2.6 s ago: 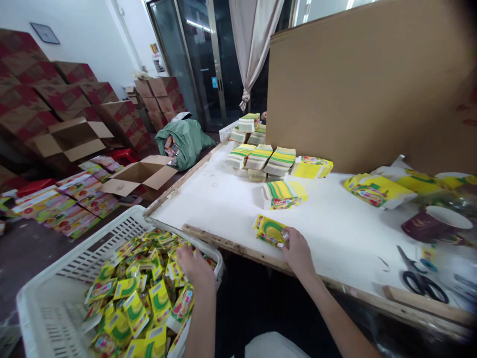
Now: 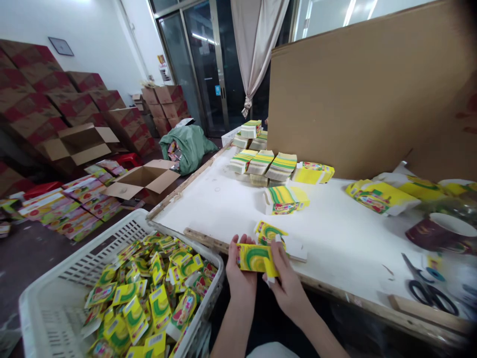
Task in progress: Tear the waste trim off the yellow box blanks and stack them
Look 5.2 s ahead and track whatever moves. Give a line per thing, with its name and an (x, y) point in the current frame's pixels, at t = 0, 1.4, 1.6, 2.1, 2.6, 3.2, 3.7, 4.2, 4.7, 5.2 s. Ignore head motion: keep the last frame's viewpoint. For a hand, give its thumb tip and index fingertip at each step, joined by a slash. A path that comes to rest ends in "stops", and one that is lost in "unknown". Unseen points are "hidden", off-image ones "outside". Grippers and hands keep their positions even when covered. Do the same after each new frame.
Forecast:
yellow box blank: (274, 236) (249, 257) (244, 262) (267, 247) (282, 236) stops
left hand: (236, 243)/(236, 238) (249, 249)/(247, 239) (241, 244)/(246, 246) (245, 248)/(242, 237) (205, 252)/(233, 225) (206, 263)/(247, 231) (208, 261)/(246, 230) (208, 261)/(245, 230) (216, 257)/(246, 231) (215, 257)/(246, 231)
right hand: (271, 268)/(274, 241) (265, 275)/(267, 254) (254, 294)/(256, 265) (281, 255)/(278, 254) (299, 247)/(294, 240) (262, 295)/(255, 268) (260, 294)/(255, 268) (259, 295)/(254, 267) (261, 298)/(260, 273) (260, 294)/(252, 272)

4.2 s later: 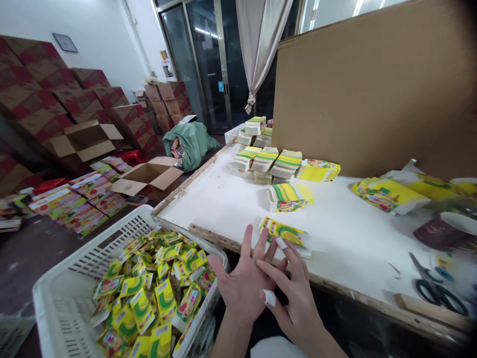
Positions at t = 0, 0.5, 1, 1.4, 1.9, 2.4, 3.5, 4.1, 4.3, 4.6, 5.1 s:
yellow box blank: (285, 233) (285, 233) (285, 233) (285, 234) (260, 255) (254, 255) (291, 266) (286, 267) (279, 263) (270, 253) (272, 247)
left hand: (214, 256)/(251, 226) (222, 252)/(252, 227) (221, 252)/(251, 227) (247, 245)/(248, 233) (265, 249)/(261, 237) (241, 246)/(249, 238) (289, 289)/(284, 268) (285, 290)/(285, 254) (283, 285)/(272, 241) (273, 270)/(264, 247) (271, 260)/(261, 239)
right hand: (264, 290)/(260, 263) (266, 293)/(266, 269) (266, 289)/(258, 267) (298, 248)/(297, 233) (287, 270)/(277, 259) (286, 271)/(280, 261) (303, 253)/(293, 242) (288, 262)/(280, 243) (288, 264)/(278, 244) (286, 264)/(276, 249) (280, 252)/(285, 227)

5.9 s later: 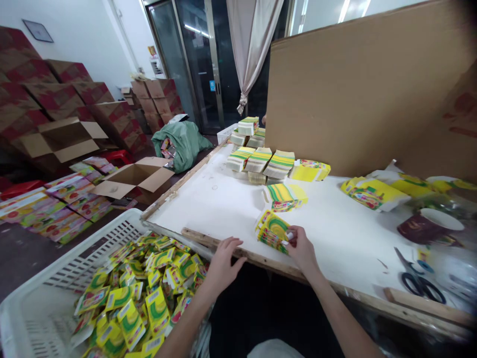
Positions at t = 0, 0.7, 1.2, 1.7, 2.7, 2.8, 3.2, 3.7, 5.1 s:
yellow box blank: (277, 228) (288, 222) (243, 229) (231, 245) (234, 268) (234, 271) (240, 266) (238, 261) (246, 259)
small stack of yellow box blanks: (273, 238) (256, 228) (251, 231) stops
left hand: (242, 257)/(244, 243) (252, 243)/(252, 220) (235, 222)/(248, 223) (233, 243)/(240, 238) (247, 281)/(236, 248) (246, 280)/(239, 249) (246, 281)/(239, 249) (242, 275)/(235, 248) (251, 278)/(244, 251)
right hand: (287, 241)/(289, 230) (294, 240)/(302, 231) (256, 254)/(258, 237) (248, 257)/(247, 249) (240, 253)/(235, 240) (243, 249)/(236, 241) (253, 251)/(242, 252) (256, 264)/(249, 270) (258, 268)/(248, 257)

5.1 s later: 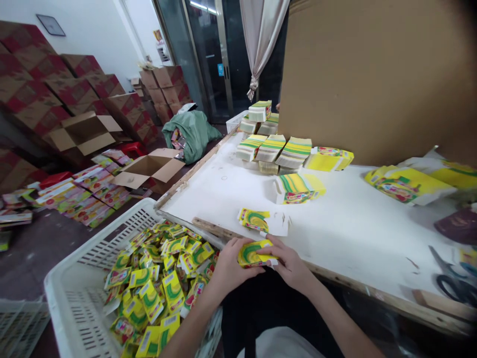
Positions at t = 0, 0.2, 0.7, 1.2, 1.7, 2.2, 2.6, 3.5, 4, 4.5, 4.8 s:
yellow box blank: (260, 221) (260, 221) (257, 218) (258, 218) (270, 224) (258, 222) (258, 232) (266, 236) (278, 247) (263, 247) (261, 249)
small stack of yellow box blanks: (262, 223) (262, 223) (262, 223) (262, 223) (270, 227) (278, 229) stops
left hand: (262, 270)/(254, 242) (264, 266)/(257, 242) (214, 260)/(206, 241) (254, 248)/(255, 238) (270, 237)/(266, 216) (252, 214)/(255, 206) (244, 223)/(255, 213) (274, 260)/(260, 214) (278, 267)/(274, 236) (266, 260)/(257, 237) (261, 261)/(258, 238)
right hand: (269, 260)/(258, 248) (268, 260)/(258, 250) (265, 227)/(259, 219) (274, 229)/(265, 220) (284, 235)/(274, 223) (275, 240)/(271, 224) (268, 258)/(270, 242) (282, 244)/(270, 245) (271, 243)/(266, 224) (274, 254)/(261, 245) (275, 259)/(258, 250)

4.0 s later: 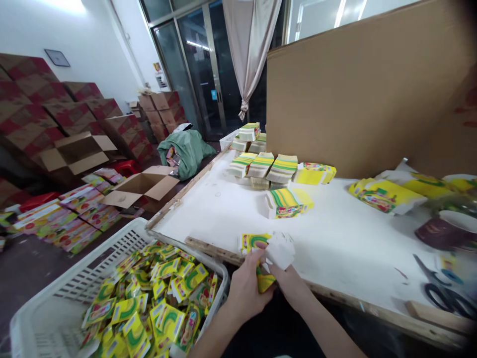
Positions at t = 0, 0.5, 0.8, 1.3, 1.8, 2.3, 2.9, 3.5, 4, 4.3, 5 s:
yellow box blank: (270, 265) (255, 266) (254, 267) (240, 270) (195, 291) stops
yellow box blank: (256, 242) (256, 242) (256, 242) (256, 242) (259, 243) (240, 256) (254, 258) (265, 265) (257, 267) (257, 269) hidden
left hand: (271, 287)/(266, 252) (260, 280)/(250, 255) (255, 281)/(251, 255) (239, 283)/(236, 259) (254, 285)/(250, 269) (233, 239)/(242, 242) (263, 288)/(250, 240) (267, 287)/(263, 258) (258, 282)/(252, 257) (261, 285)/(255, 257) (252, 289)/(249, 272)
right hand: (264, 260)/(259, 241) (267, 272)/(254, 264) (269, 277)/(251, 268) (260, 269)/(255, 241) (277, 255)/(272, 243) (252, 285)/(255, 265) (270, 265)/(256, 266) (261, 258)/(251, 244) (269, 274)/(258, 251) (269, 280)/(255, 270) (276, 253)/(271, 246)

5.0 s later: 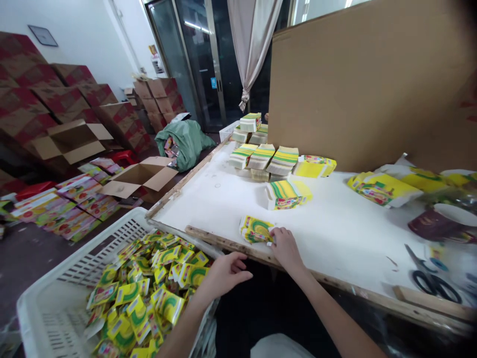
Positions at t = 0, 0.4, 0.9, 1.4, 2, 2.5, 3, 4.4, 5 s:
yellow box blank: (259, 230) (260, 231) (252, 236) (243, 245) (257, 244) (266, 257) (256, 256) hidden hidden
yellow box blank: hidden hidden hidden (258, 229) (258, 229) (258, 229) (258, 229) (279, 231) (260, 225)
left hand: (250, 275)/(247, 259) (264, 266)/(261, 256) (246, 233)/(251, 223) (233, 231)/(241, 232) (264, 267)/(255, 233) (268, 273)/(268, 252) (257, 271)/(254, 246) (265, 232)/(261, 228) (267, 248)/(262, 233)
right hand: (274, 242)/(269, 236) (274, 243)/(271, 234) (263, 256)/(266, 246) (256, 265)/(253, 247) (269, 254)/(257, 248) (266, 246)/(259, 230) (271, 267)/(255, 254) (268, 249)/(268, 250) (268, 246)/(267, 233)

